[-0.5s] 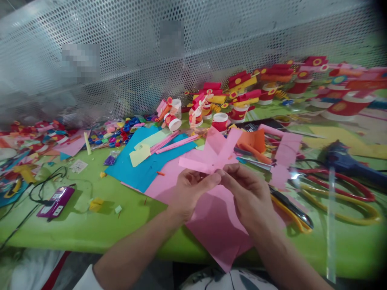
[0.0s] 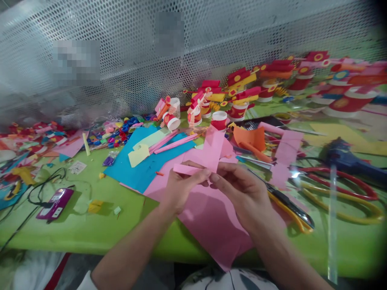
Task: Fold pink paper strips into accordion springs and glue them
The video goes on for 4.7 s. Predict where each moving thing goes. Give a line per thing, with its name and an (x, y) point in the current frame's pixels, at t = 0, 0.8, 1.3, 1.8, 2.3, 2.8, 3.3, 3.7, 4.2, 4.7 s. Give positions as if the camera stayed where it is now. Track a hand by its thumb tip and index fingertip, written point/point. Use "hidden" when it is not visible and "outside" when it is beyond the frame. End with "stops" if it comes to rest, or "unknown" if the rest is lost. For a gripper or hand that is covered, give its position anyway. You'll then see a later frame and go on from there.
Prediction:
right hand: (211, 175)/(212, 169) (210, 174)/(215, 172) (208, 176)/(213, 176) (208, 174)/(211, 177) (208, 174)/(211, 177) (205, 179)/(211, 179) (209, 175)/(212, 171) (208, 175)/(212, 169) (203, 180)/(206, 175) (208, 175)/(214, 176)

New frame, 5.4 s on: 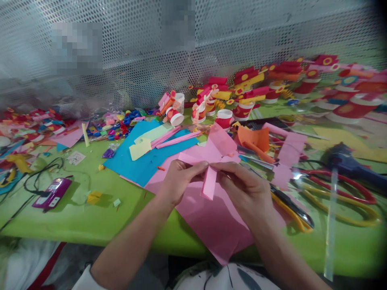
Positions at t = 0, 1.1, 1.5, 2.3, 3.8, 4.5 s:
joined pink paper strips: (210, 171) (209, 167) (209, 168) (211, 167) (218, 172) (219, 172)
left hand: (211, 161)/(213, 171) (218, 167)/(216, 164) (217, 168)/(212, 166) (222, 168)/(222, 164) (218, 166)/(216, 165) (213, 163)/(216, 164)
right hand: (221, 175)/(212, 166) (216, 171)/(218, 162) (215, 171)/(219, 165) (220, 167)/(218, 169) (220, 168)/(219, 169) (217, 174)/(217, 165)

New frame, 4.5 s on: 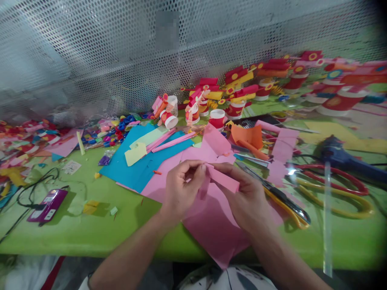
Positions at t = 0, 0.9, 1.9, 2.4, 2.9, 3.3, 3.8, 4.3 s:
joined pink paper strips: (212, 173) (217, 173) (218, 166) (212, 168) (208, 167) stops
left hand: (206, 165)/(209, 165) (217, 175)/(205, 175) (211, 166)/(209, 172) (211, 168)/(209, 175) (209, 163)/(206, 171) (208, 162)/(205, 168) (209, 164)/(206, 167) (212, 166)/(211, 167)
right hand: (210, 175)/(210, 167) (207, 175)/(209, 176) (215, 169)/(216, 163) (209, 173)/(213, 180) (211, 169)/(213, 172) (211, 168)/(210, 171) (212, 169)/(212, 169) (214, 166)/(214, 169)

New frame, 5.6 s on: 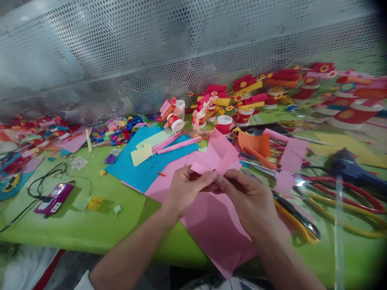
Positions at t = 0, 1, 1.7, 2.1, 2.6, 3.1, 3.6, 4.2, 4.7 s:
joined pink paper strips: (216, 172) (209, 176) (207, 175) (207, 173) (207, 173) (209, 172) (211, 172) (215, 173) (215, 172)
left hand: (220, 173)/(217, 177) (211, 168)/(210, 173) (214, 174)/(213, 170) (214, 172)/(213, 171) (216, 172)/(215, 175) (216, 172)/(213, 182) (221, 181)/(218, 178) (223, 180)/(217, 182) (216, 172)/(212, 179)
right hand: (214, 175)/(215, 181) (215, 180)/(212, 170) (215, 180)/(213, 166) (214, 179)/(213, 169) (214, 179)/(212, 168) (217, 175)/(214, 169) (217, 175)/(216, 168) (218, 176)/(216, 179) (216, 176)/(215, 176)

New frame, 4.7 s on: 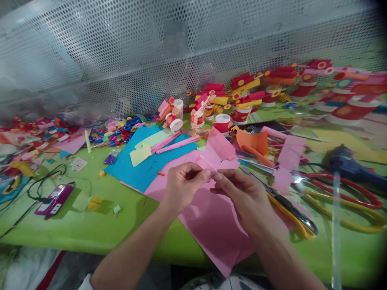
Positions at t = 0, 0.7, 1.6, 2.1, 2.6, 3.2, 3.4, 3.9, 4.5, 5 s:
joined pink paper strips: (212, 171) (206, 178) (214, 178) (210, 177) (212, 173) (210, 172) (211, 172) (212, 174) (210, 174) (213, 178)
left hand: (213, 170)/(210, 177) (212, 177)/(205, 174) (212, 170)/(211, 181) (209, 170)/(206, 179) (216, 177)/(214, 170) (212, 173)/(209, 174) (212, 173)/(210, 172) (211, 167)/(209, 175) (209, 166)/(207, 173) (212, 168)/(208, 181)
right hand: (213, 174)/(212, 174) (212, 179)/(212, 183) (216, 177)/(214, 181) (209, 180)/(207, 177) (214, 175)/(212, 171) (212, 174)/(213, 168) (211, 174)/(211, 169) (212, 176)/(211, 173) (208, 180)/(211, 173) (211, 176)/(212, 172)

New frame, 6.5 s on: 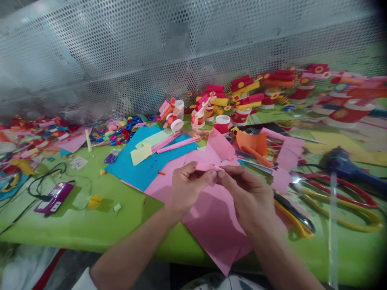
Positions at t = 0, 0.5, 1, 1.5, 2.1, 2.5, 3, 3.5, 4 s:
joined pink paper strips: (213, 169) (215, 172) (220, 175) (218, 175) (215, 171) (214, 173) (217, 174) (218, 173) (213, 175)
left hand: (218, 172)/(220, 169) (214, 169)/(218, 164) (217, 168)/(220, 170) (211, 169)/(211, 175) (211, 172)/(210, 172) (211, 171)/(210, 170) (213, 172)/(212, 172) (220, 175)/(216, 174) (211, 169)/(211, 176)
right hand: (219, 171)/(221, 170) (220, 171)/(224, 169) (219, 174)/(222, 171) (219, 176)/(218, 171) (217, 176)/(213, 167) (219, 174)/(214, 168) (220, 172)/(217, 172) (221, 172)/(216, 171) (216, 174)/(212, 172)

